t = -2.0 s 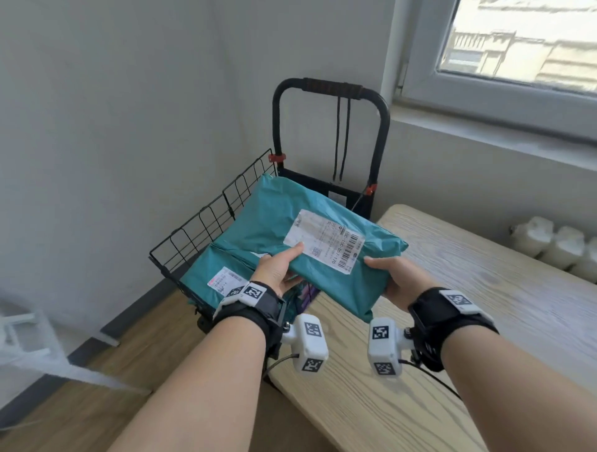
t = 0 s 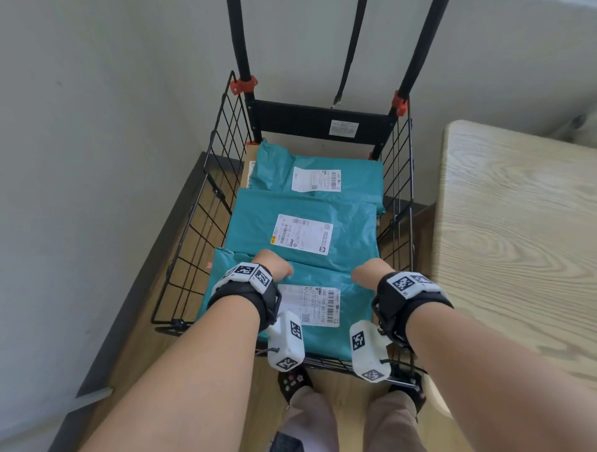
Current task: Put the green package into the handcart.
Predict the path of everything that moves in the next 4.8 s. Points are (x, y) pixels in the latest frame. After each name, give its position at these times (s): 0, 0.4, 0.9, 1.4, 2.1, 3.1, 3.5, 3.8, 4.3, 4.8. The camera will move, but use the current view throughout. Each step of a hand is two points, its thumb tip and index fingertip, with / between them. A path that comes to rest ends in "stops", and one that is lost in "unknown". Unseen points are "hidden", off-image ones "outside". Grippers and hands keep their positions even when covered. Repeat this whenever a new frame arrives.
large green mailer package: (294, 306) (267, 292) stops
left hand: (289, 271)/(284, 269) (342, 248)/(341, 249) (509, 284)/(511, 286) outside outside outside outside outside outside outside
right hand: (357, 274)/(359, 287) (398, 252)/(392, 252) (556, 304)/(575, 319) outside outside outside outside outside outside outside

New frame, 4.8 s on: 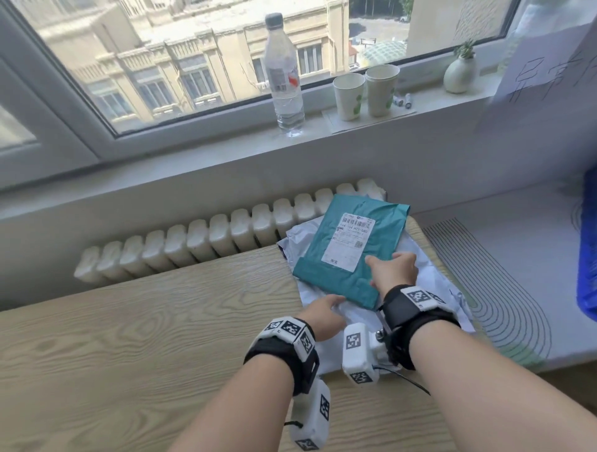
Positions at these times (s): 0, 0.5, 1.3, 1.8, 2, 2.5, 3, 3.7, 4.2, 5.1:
small green mailer package: (352, 246) (358, 252) (179, 324) outside outside outside outside outside outside outside
left hand: (338, 320)/(341, 295) (316, 320)/(327, 306) (136, 365)/(122, 353) outside outside outside outside outside outside outside
right hand: (362, 257)/(385, 257) (354, 267)/(362, 270) (198, 342)/(193, 335) outside outside outside outside outside outside outside

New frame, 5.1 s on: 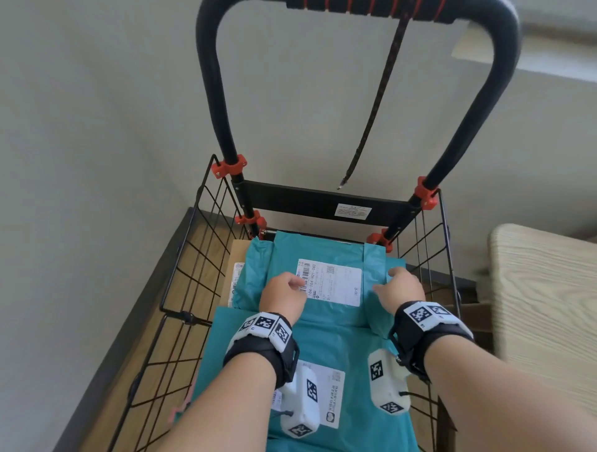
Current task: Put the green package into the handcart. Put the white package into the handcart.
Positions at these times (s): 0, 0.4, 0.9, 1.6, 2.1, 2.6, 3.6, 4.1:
small green mailer package: (328, 282) (341, 278) stops
left hand: (297, 291)/(304, 282) (333, 279)/(345, 273) (532, 369)/(526, 348) outside outside outside outside outside
right hand: (380, 286)/(389, 276) (384, 279)/(386, 274) (554, 395)/(537, 366) outside outside outside outside outside

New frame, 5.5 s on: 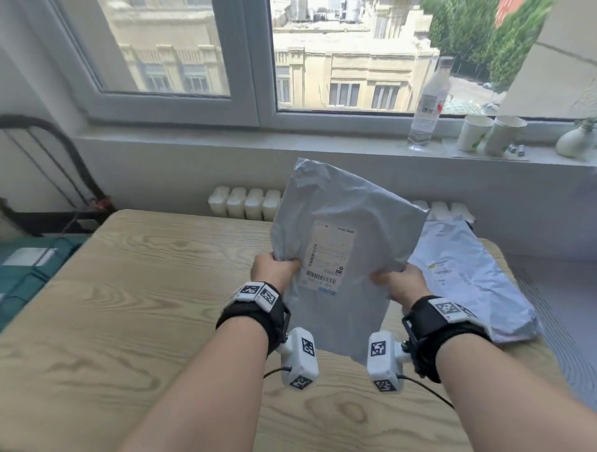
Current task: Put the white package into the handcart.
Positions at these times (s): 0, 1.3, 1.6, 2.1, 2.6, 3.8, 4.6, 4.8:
white package with blue-marked label: (340, 259) (32, 309) (9, 287) outside outside outside outside outside
left hand: (302, 262)/(295, 264) outside outside outside outside outside (23, 302)/(50, 289) (56, 317)/(84, 301)
right hand: (367, 281)/(372, 268) (68, 316)/(59, 313) (31, 293)/(24, 288) outside/(4, 254) outside outside/(4, 272) (41, 314)/(64, 304) (76, 328)/(99, 317)

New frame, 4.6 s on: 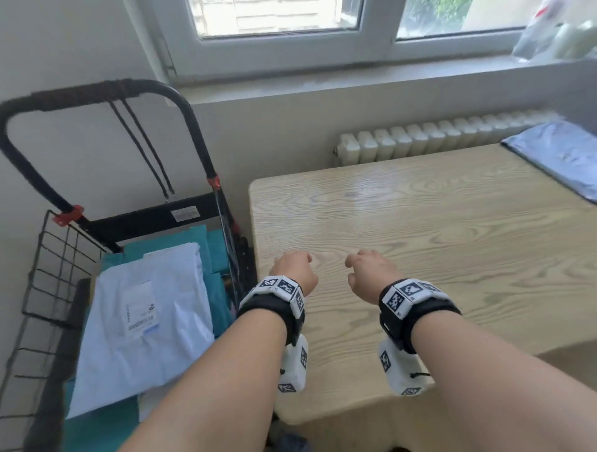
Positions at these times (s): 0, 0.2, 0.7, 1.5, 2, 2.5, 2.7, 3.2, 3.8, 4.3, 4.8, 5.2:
white package with yellow-marked label: (562, 154) (562, 154) (562, 154) (562, 154) (562, 154) (562, 154) (562, 154) (572, 170) (559, 175) (550, 172) (529, 172) (476, 195)
left hand: (307, 272)/(309, 256) (377, 266)/(376, 249) (506, 266)/(494, 245) (576, 247)/(567, 240) (570, 211)/(559, 207) (594, 187)/(581, 185) (589, 189)/(565, 186) (586, 171)/(563, 178) (563, 177)/(550, 178) (544, 171)/(529, 176) (539, 191)/(522, 198) (484, 234)/(482, 245)
right hand: (350, 272)/(347, 262) (419, 265)/(413, 256) (572, 270)/(556, 261) outside outside outside outside outside outside outside outside/(596, 180) (550, 205)/(533, 210)

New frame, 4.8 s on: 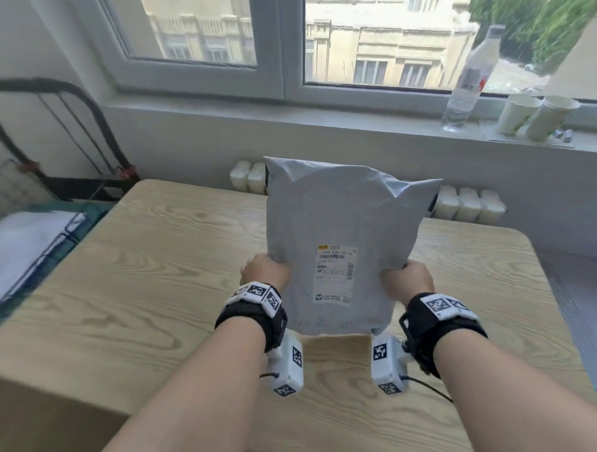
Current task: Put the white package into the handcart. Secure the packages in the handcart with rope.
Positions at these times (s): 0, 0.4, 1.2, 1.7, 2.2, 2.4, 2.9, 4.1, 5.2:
white package with yellow-marked label: (340, 247) (245, 246) (118, 237) (72, 231) (26, 245) outside (24, 257) (77, 274) (108, 236)
left hand: (282, 265)/(279, 267) (137, 276)/(149, 288) outside outside outside outside outside outside outside
right hand: (386, 276)/(382, 281) (272, 281)/(273, 283) (137, 263)/(137, 265) (79, 240)/(78, 242) outside/(2, 248) outside outside (39, 248)/(34, 248) (16, 115)/(10, 117)

